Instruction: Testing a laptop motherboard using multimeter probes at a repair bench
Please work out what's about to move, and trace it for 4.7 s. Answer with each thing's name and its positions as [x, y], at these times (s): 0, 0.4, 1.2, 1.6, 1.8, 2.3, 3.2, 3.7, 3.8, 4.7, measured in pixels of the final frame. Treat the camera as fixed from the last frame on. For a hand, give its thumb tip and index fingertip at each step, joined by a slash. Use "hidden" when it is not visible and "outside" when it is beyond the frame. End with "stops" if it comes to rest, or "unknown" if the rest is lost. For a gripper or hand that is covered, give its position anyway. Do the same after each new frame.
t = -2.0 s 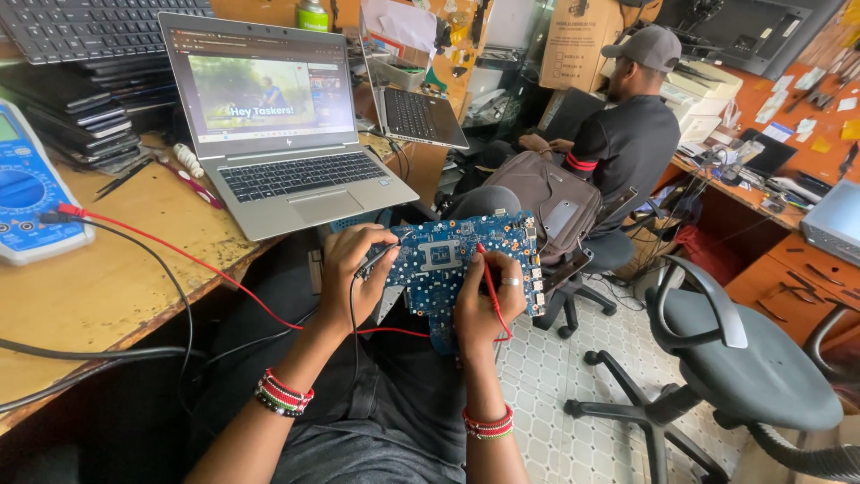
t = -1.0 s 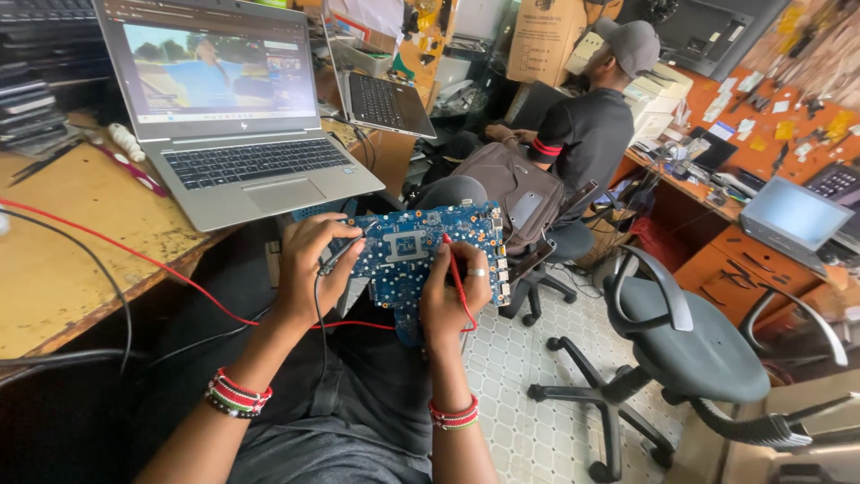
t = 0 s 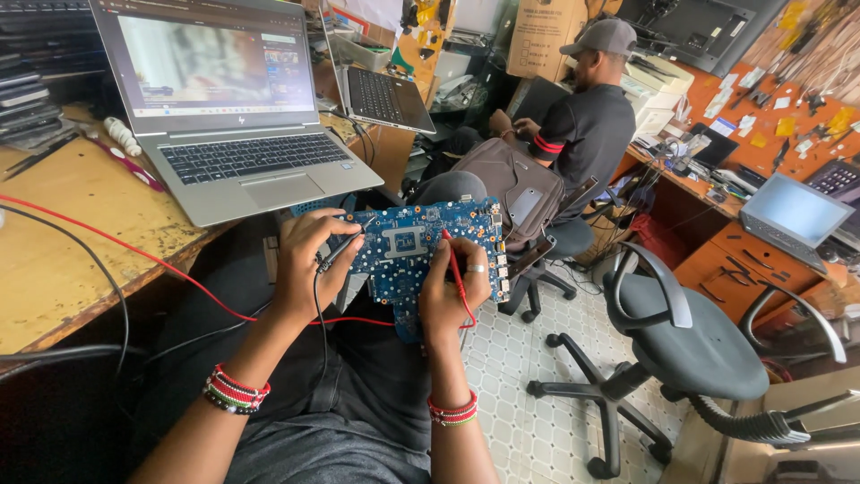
black multimeter probe: [336, 251] [336, 250] [335, 250] [335, 250] [335, 250] [336, 249] [322, 236] [234, 196] [245, 194] [236, 183]
left hand: [362, 238]/[358, 231] [362, 238]/[358, 230] [360, 236]/[356, 230] [361, 236]/[357, 230] [360, 238]/[357, 231] [360, 237]/[356, 230] [336, 228]/[335, 219] [262, 201]/[256, 197] [278, 213]/[261, 202] [282, 210]/[257, 186]

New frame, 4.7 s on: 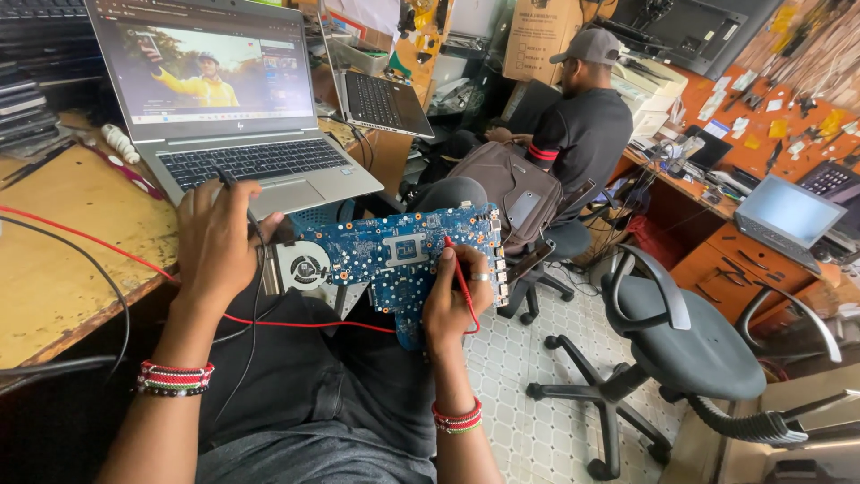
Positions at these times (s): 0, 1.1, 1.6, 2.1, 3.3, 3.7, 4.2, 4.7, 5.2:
black multimeter probe: [234, 191] [258, 206] [254, 203] [251, 201] [289, 256] [338, 265] [353, 272] stops
left hand: [281, 217]/[255, 193] [281, 230]/[271, 210] [282, 230]/[270, 209] [284, 228]/[267, 208] [311, 236]/[312, 173] [367, 248]/[372, 233] [379, 261]/[373, 261] stops

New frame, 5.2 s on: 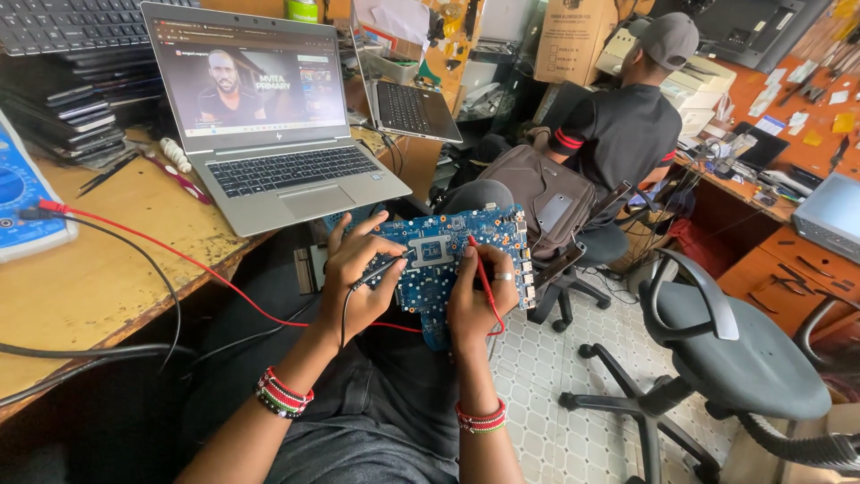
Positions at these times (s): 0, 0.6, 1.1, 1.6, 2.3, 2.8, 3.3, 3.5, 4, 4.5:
black multimeter probe: [379, 270] [377, 270] [374, 267] [374, 268] [370, 272] [346, 256] [351, 254] stops
left hand: [405, 260]/[398, 261] [404, 258]/[397, 258] [402, 258]/[395, 258] [402, 258]/[395, 257] [400, 262]/[393, 265] [370, 239]/[362, 244] [377, 235]/[368, 244] [376, 235]/[367, 243] [379, 237]/[368, 244] [384, 240]/[373, 246]

